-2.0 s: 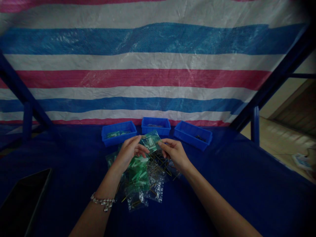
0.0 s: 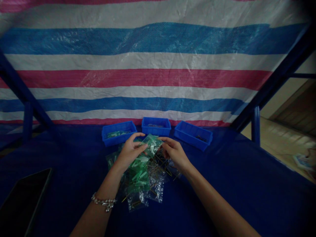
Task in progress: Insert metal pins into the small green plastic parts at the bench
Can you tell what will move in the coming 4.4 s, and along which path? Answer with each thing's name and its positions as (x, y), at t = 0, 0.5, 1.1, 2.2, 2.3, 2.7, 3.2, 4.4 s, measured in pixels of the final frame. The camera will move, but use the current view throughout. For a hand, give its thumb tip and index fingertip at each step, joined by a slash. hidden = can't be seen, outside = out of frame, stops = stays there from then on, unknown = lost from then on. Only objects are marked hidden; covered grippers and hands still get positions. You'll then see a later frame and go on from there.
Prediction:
small clear bag of green plastic parts: (152, 145) (151, 144) (150, 144) (115, 127) (114, 126) (121, 131) stops
left hand: (150, 145)/(146, 136) (149, 145)/(146, 138) (149, 145)/(147, 141) (120, 133)/(108, 125) (120, 133)/(106, 123) (122, 133)/(106, 121) (125, 134)/(110, 121) (149, 147)/(151, 148)
right hand: (161, 143)/(157, 140) (159, 145)/(155, 144) (160, 146)/(155, 144) (159, 145)/(156, 143) (159, 144)/(156, 143) (159, 146)/(156, 146) (164, 162)/(162, 161) (156, 153)/(156, 152)

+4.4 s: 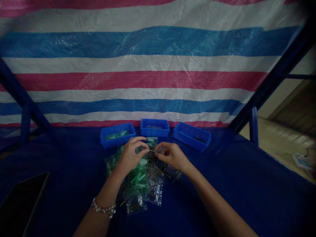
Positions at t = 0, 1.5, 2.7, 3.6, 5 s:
thin metal pin: (153, 151) (152, 148) (153, 148) (152, 149) (195, 130)
right hand: (155, 155)/(155, 154) (156, 150)/(155, 148) (158, 149)/(155, 149) (156, 151)/(154, 149) (196, 132)/(198, 133)

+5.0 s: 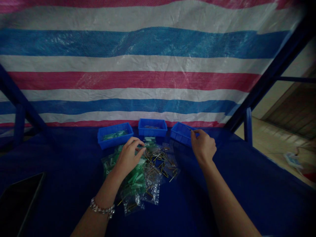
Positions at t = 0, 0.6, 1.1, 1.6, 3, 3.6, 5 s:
right hand: (193, 132)/(194, 133) (194, 133)/(197, 128) (161, 161)/(154, 157) (160, 160)/(155, 160) (156, 148)/(155, 145) stops

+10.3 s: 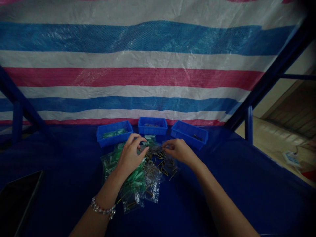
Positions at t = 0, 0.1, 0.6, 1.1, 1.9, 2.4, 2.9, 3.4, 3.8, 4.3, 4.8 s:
left hand: (147, 148)/(148, 143) (147, 148)/(148, 143) (146, 148)/(148, 144) (150, 150)/(151, 150) (148, 147)/(150, 147) stops
right hand: (166, 149)/(162, 149) (162, 157)/(158, 155) (162, 158)/(158, 157) (158, 147)/(157, 144) (155, 148)/(155, 145) (154, 150)/(154, 148) (154, 150)/(155, 148) stops

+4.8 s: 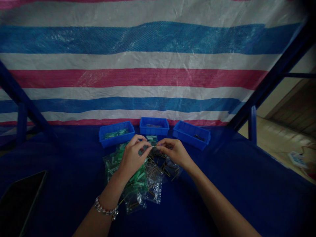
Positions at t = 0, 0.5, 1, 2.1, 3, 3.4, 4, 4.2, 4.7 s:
thin metal pin: (154, 146) (154, 147) (154, 147) (154, 146) (154, 146) (154, 146) (154, 146) (154, 146) (162, 136)
left hand: (150, 148)/(152, 148) (150, 148)/(151, 148) (150, 148)/(151, 148) (150, 148)/(151, 148) (150, 147)/(151, 147) (150, 148)/(151, 147) (150, 147)/(151, 147) (150, 147)/(151, 147) (149, 147)/(148, 139)
right hand: (157, 148)/(156, 148) (155, 149)/(155, 149) (156, 150)/(155, 149) (157, 148)/(156, 146) (157, 149)/(156, 147) (157, 148)/(155, 148) (156, 149)/(155, 148) (156, 150)/(155, 148) (166, 140)/(165, 141)

